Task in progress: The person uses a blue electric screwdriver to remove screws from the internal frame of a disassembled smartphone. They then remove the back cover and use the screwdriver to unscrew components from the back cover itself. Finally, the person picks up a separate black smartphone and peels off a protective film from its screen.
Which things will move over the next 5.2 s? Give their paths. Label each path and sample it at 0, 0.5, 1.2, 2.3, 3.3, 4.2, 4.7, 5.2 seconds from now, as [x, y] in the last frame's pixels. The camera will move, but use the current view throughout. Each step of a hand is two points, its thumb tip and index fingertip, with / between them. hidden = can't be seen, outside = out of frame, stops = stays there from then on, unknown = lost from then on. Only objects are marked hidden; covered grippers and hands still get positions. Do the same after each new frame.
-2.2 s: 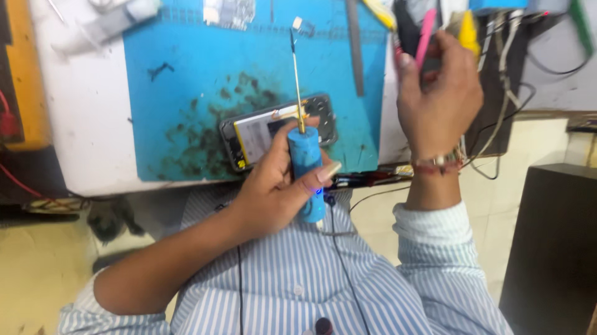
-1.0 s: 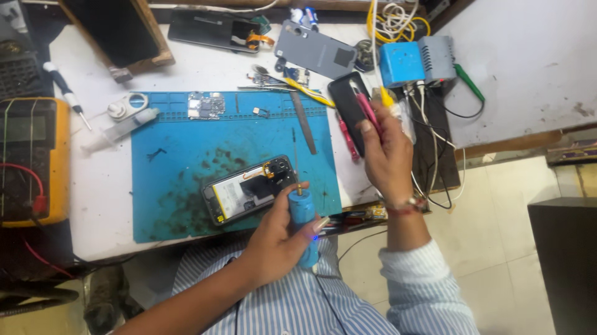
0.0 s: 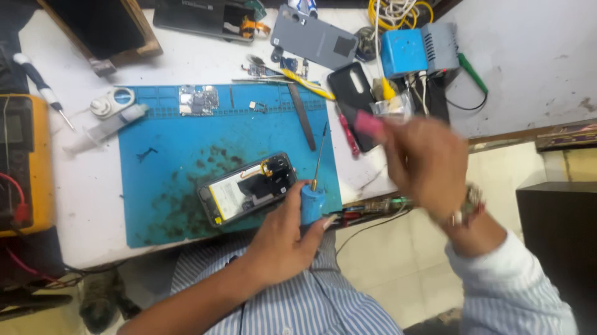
blue electric screwdriver: [312, 207] [313, 215] [319, 223] [312, 238] [342, 197] [345, 161] stops
pink utility knife: [371, 126] [395, 111] [348, 122] [360, 114] stops
opened smartphone with exposed battery: [246, 190] [246, 190] [246, 190] [246, 190] [246, 190] [243, 179] stops
left hand: [324, 228]/[308, 187] [322, 236]/[309, 193] [327, 241]/[319, 195] [243, 249]/[237, 235] [259, 233]/[248, 211] [251, 209]/[248, 168] stops
right hand: [371, 145]/[371, 136] [401, 115]/[400, 101] [358, 152]/[345, 128] [318, 251]/[316, 222] [333, 209]/[346, 186] [344, 170]/[343, 148] [342, 172]/[344, 150] [341, 177]/[347, 154]

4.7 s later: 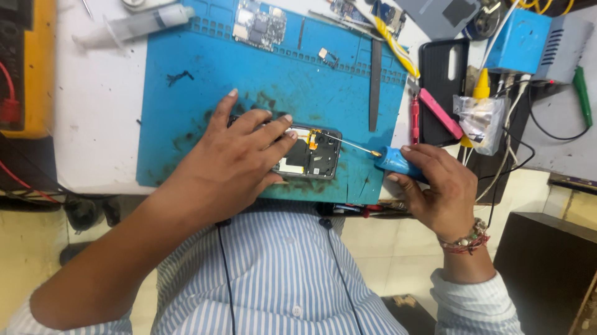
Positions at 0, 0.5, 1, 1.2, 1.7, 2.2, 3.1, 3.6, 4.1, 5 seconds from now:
blue electric screwdriver: [399, 163] [398, 167] [396, 170] [396, 171] [394, 172] [391, 173] [381, 164] [349, 219] [373, 209] [384, 175]
right hand: [390, 173]/[405, 151] [387, 177]/[406, 156] [383, 177]/[404, 160] [383, 178]/[403, 160] [383, 178]/[401, 159] [380, 178]/[399, 158] [371, 170]/[391, 152] [346, 235]/[357, 203] [365, 219]/[380, 196] [372, 179]/[392, 162]

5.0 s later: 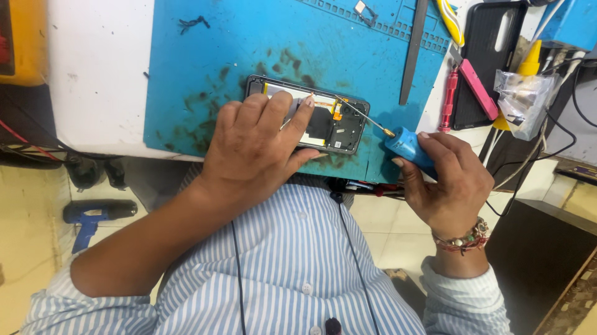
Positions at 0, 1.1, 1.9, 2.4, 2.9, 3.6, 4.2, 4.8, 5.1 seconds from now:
blue electric screwdriver: [410, 150] [409, 153] [409, 152] [402, 147] [404, 146] [396, 141] [391, 139] [372, 180] [371, 183]
left hand: [313, 156]/[306, 101] [313, 156]/[304, 103] [313, 156]/[305, 103] [314, 157]/[305, 104] [314, 157]/[305, 104] [313, 156]/[304, 103] [313, 157]/[304, 104] [298, 182]/[299, 175] [276, 182]/[277, 174]
right hand: [396, 154]/[423, 137] [394, 155]/[423, 142] [393, 154]/[422, 142] [390, 151]/[416, 138] [391, 149]/[416, 135] [383, 147]/[410, 131] [378, 147]/[405, 129] [365, 191]/[386, 164] [363, 198]/[384, 169]

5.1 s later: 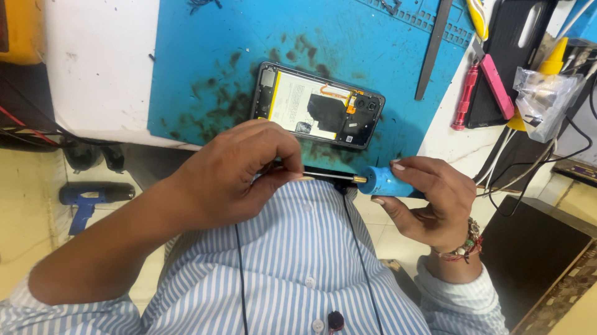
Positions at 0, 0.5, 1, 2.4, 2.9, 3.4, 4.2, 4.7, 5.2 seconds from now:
blue electric screwdriver: [386, 182] [421, 151] [413, 143] [410, 138] [410, 137] [408, 136] [402, 131] stops
left hand: [286, 176]/[289, 168] [286, 145]/[286, 109] [335, 154]/[325, 93] [336, 151]/[326, 94] [337, 152]/[326, 93] [337, 153]/[326, 94] [334, 152]/[324, 95] stops
right hand: [373, 196]/[398, 168] [410, 156]/[438, 141] [400, 148]/[428, 134] [398, 144]/[426, 128] [396, 142]/[425, 129] [393, 142]/[423, 128] [387, 139]/[416, 124] [394, 138]/[420, 121] [388, 136]/[413, 116]

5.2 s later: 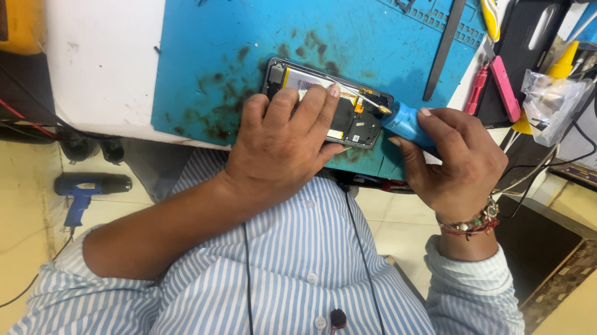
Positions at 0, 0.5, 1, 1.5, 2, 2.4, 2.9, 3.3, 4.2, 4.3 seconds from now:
blue electric screwdriver: [409, 125] [403, 121] [404, 122] [400, 121] [397, 120] [392, 115] [390, 116] stops
right hand: [395, 133]/[423, 113] [390, 130]/[418, 111] [392, 130]/[420, 113] [391, 131]/[416, 111] [385, 128]/[411, 108] [382, 128]/[407, 105] stops

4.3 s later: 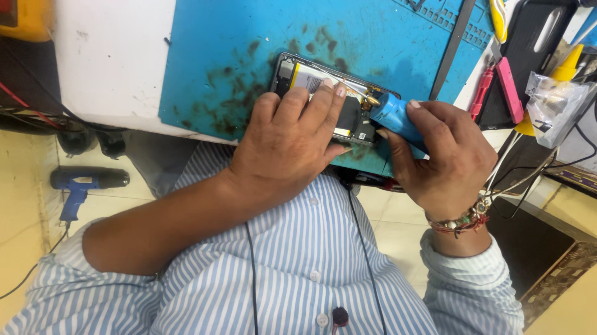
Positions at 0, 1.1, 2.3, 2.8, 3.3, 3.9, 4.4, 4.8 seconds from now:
blue electric screwdriver: [396, 117] [431, 131] [420, 160] [396, 130] [388, 126] [382, 121] [385, 122] [389, 123]
left hand: [340, 150]/[338, 90] [335, 153]/[336, 106] [205, 159]/[203, 153] [303, 133]/[293, 87] [307, 135]/[294, 82] [308, 136]/[293, 81] [308, 135]/[296, 75] [304, 132]/[294, 69]
right hand: [386, 127]/[413, 106] [407, 137]/[446, 124] [403, 163]/[437, 143] [385, 137]/[416, 121] [375, 134]/[407, 119] [368, 130]/[401, 112] [373, 131]/[404, 115] [379, 132]/[408, 117]

